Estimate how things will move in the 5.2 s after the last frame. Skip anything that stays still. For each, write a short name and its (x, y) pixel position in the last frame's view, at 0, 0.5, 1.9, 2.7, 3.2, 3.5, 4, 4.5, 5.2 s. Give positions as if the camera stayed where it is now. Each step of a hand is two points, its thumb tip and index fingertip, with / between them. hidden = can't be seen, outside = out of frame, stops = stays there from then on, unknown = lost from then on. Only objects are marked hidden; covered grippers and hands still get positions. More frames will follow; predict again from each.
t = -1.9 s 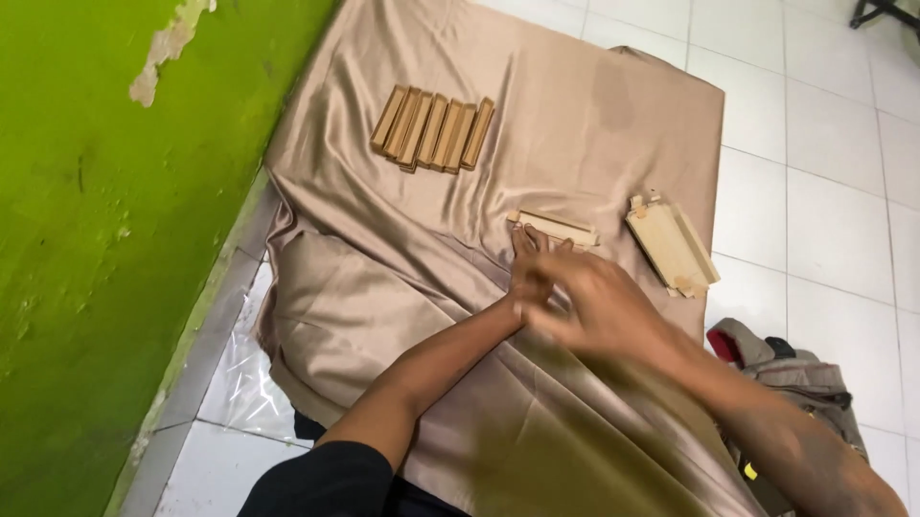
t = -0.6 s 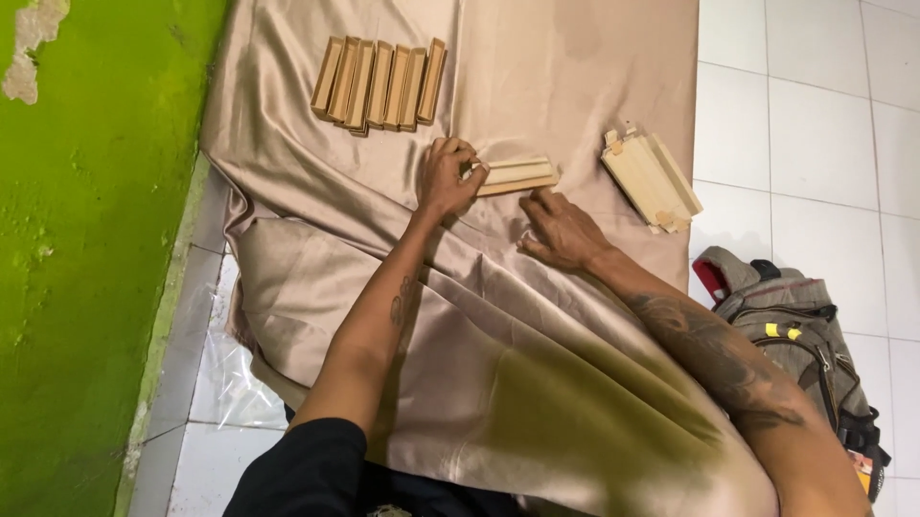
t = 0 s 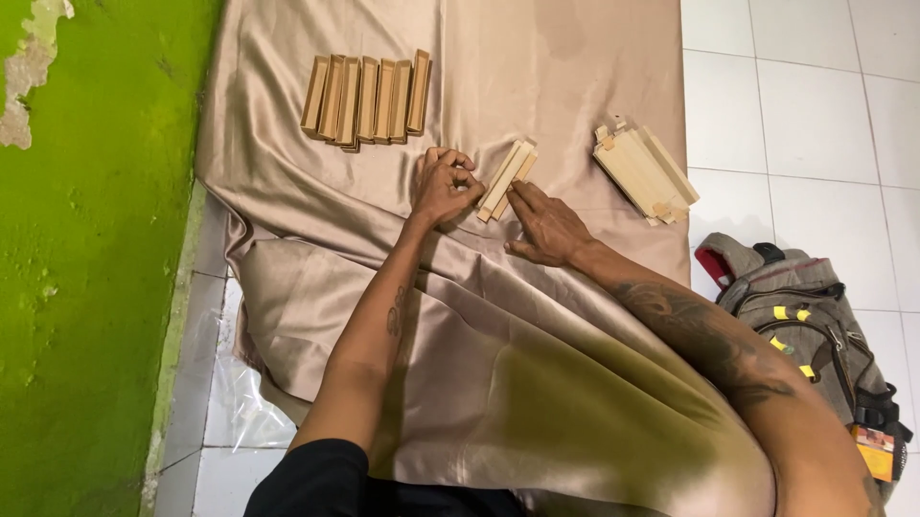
left hand: (482, 188)/(473, 192) (484, 190)/(484, 181) (512, 187)/(498, 197) (508, 189)/(510, 183) (509, 187)/(502, 170) (505, 187)/(501, 175) (506, 190)/(501, 167) (504, 191)/(499, 174) (502, 189)/(497, 163)
right hand: (508, 247)/(506, 197) (505, 246)/(503, 194) (520, 192)/(517, 185) (529, 185)/(532, 185) (534, 185)/(535, 183) (533, 188)/(540, 189) (537, 193)/(544, 197) (539, 199)/(543, 201) (538, 197)/(537, 191)

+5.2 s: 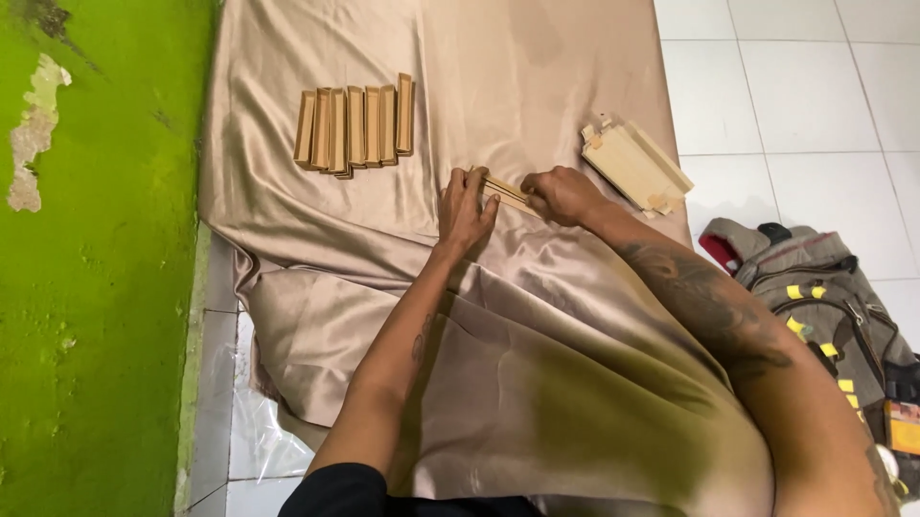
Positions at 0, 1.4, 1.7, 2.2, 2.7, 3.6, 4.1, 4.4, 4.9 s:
left hand: (496, 199)/(488, 174) (498, 199)/(495, 185) (497, 197)/(492, 193) (495, 185)/(489, 188) (494, 188)/(485, 186) (495, 190)/(486, 183) (517, 206)/(518, 186) (513, 198)/(511, 194) (522, 200)/(516, 192)
right hand: (531, 204)/(530, 198) (526, 204)/(527, 200) (529, 197)/(529, 200) (540, 187)/(543, 191) (536, 197)/(541, 197) (545, 201)/(539, 185) (533, 196)/(536, 195) (558, 197)/(554, 181) (545, 206)/(535, 185)

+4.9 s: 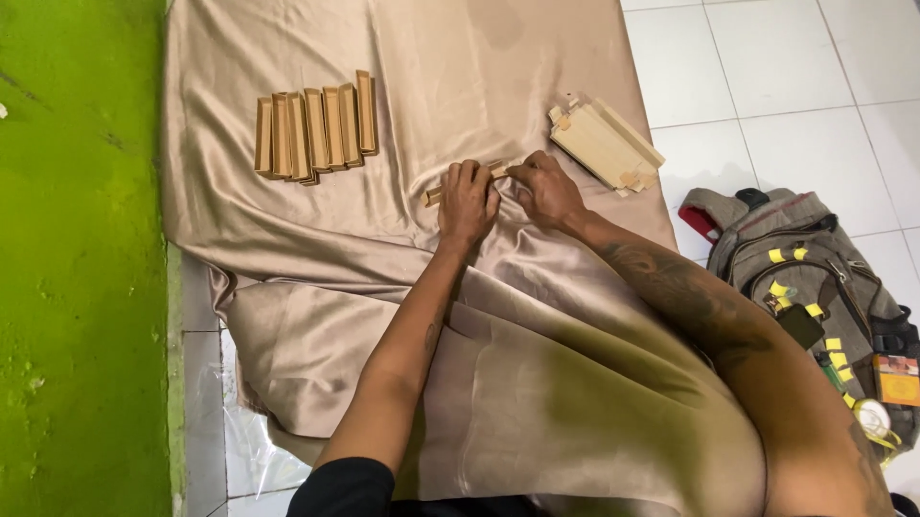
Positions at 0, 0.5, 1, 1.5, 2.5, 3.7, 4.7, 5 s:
right hand: (517, 196)/(505, 175) (508, 191)/(505, 182) (510, 190)/(511, 187) (513, 183)/(505, 172) (515, 170)/(511, 152) (517, 180)/(526, 185) stops

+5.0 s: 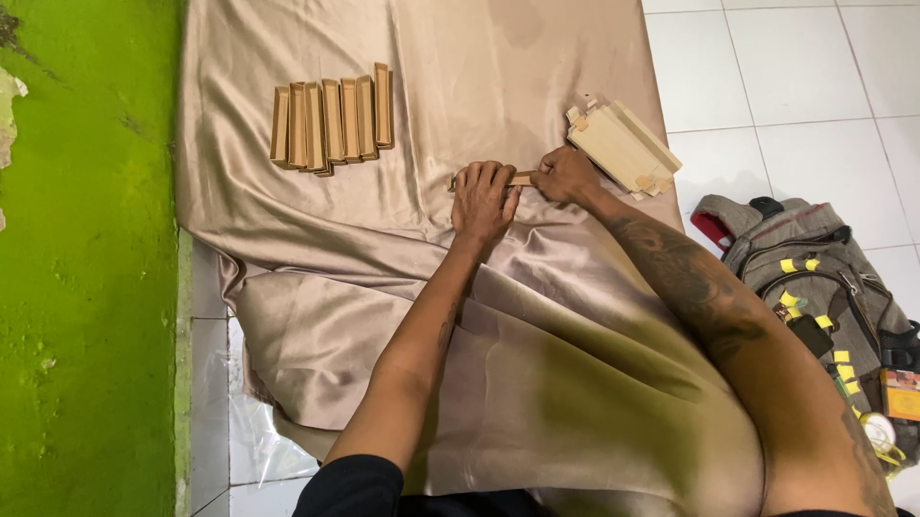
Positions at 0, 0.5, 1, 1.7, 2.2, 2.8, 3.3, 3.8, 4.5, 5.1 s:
small brown cardboard box: (500, 180) (490, 184) (485, 151) (487, 148) (471, 166) stops
left hand: (519, 190)/(513, 174) (511, 177)/(501, 167) (467, 165)/(465, 136) (493, 191)/(492, 179) (502, 195)/(490, 185) (502, 195)/(490, 185) (501, 194)/(491, 173) (496, 190)/(498, 169) (496, 189)/(498, 171) (499, 198)/(498, 174)
right hand: (531, 180)/(539, 186) (534, 173)/(535, 178) (512, 188)/(494, 162) (510, 198)/(501, 185) (504, 201)/(515, 190) (508, 202)/(515, 190) (509, 194)/(510, 191) (509, 196)/(510, 194) (510, 200)/(505, 195) (517, 205)/(511, 200)

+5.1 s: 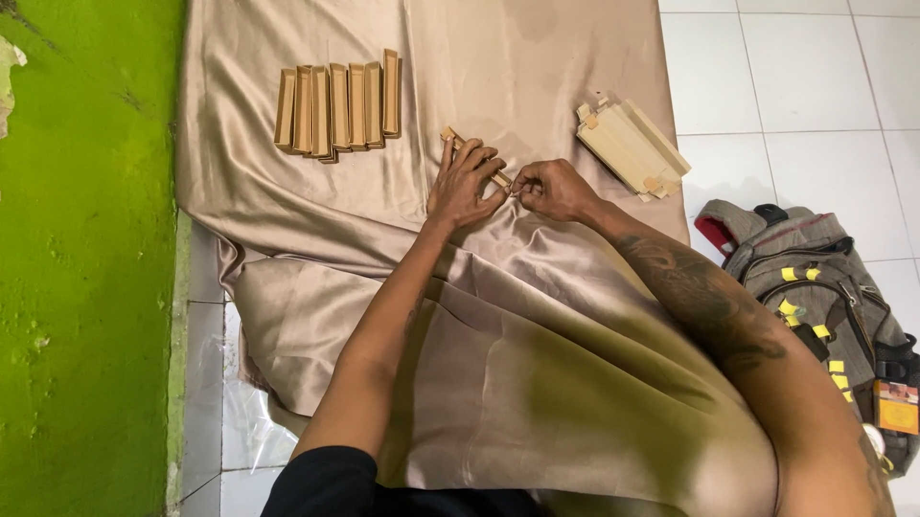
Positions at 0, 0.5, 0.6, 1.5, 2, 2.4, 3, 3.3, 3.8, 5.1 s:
small brown cardboard box: (479, 159) (478, 160) (478, 160) (478, 160) (478, 160) (478, 161) (493, 177) stops
left hand: (505, 193)/(504, 168) (507, 192)/(505, 163) (508, 192)/(505, 162) (509, 191)/(505, 163) (511, 192)/(505, 167) (513, 192)/(505, 167) (476, 186)/(474, 166) (462, 186)/(459, 168) (464, 185)/(462, 176) (467, 186)/(456, 180)
right hand: (522, 200)/(517, 195) (516, 191)/(510, 187) (516, 190)/(509, 185) (513, 195)/(505, 178) (513, 202)/(508, 189) (510, 207)/(509, 191) (526, 191)/(522, 171) (528, 188)/(527, 180) (529, 190)/(532, 181) (531, 189)/(534, 184)

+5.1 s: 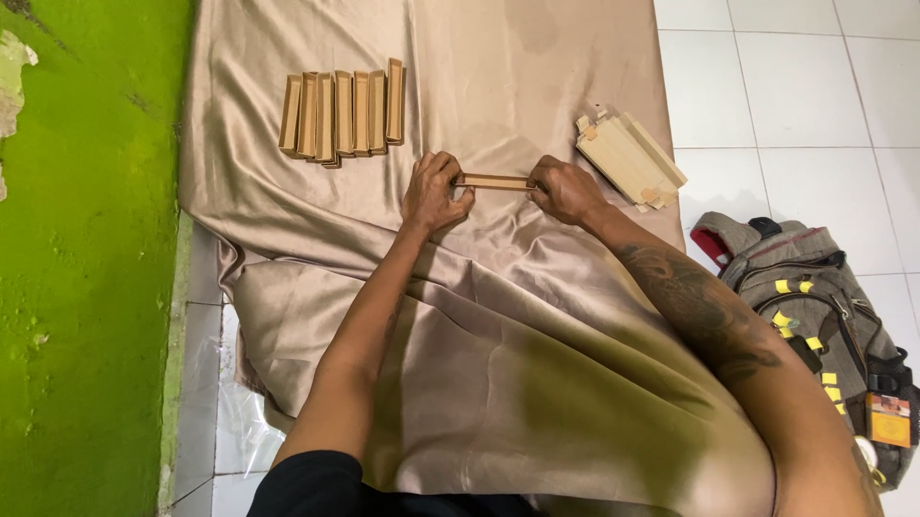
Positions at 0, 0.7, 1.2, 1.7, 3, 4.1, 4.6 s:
small brown cardboard box: (496, 181) (496, 180) (496, 179) (495, 180) (500, 143) (357, 103) (336, 111)
left hand: (469, 191)/(458, 186) (466, 189)/(460, 184) (466, 187)/(462, 183) (466, 187)/(462, 179) (470, 187)/(458, 176) (461, 186)/(453, 172) (468, 180)/(458, 167)
right hand: (531, 196)/(535, 191) (531, 197)/(532, 193) (531, 200)/(532, 192) (533, 197)/(534, 193) (527, 196)/(519, 180) (384, 176)/(373, 153) (352, 195)/(346, 157)

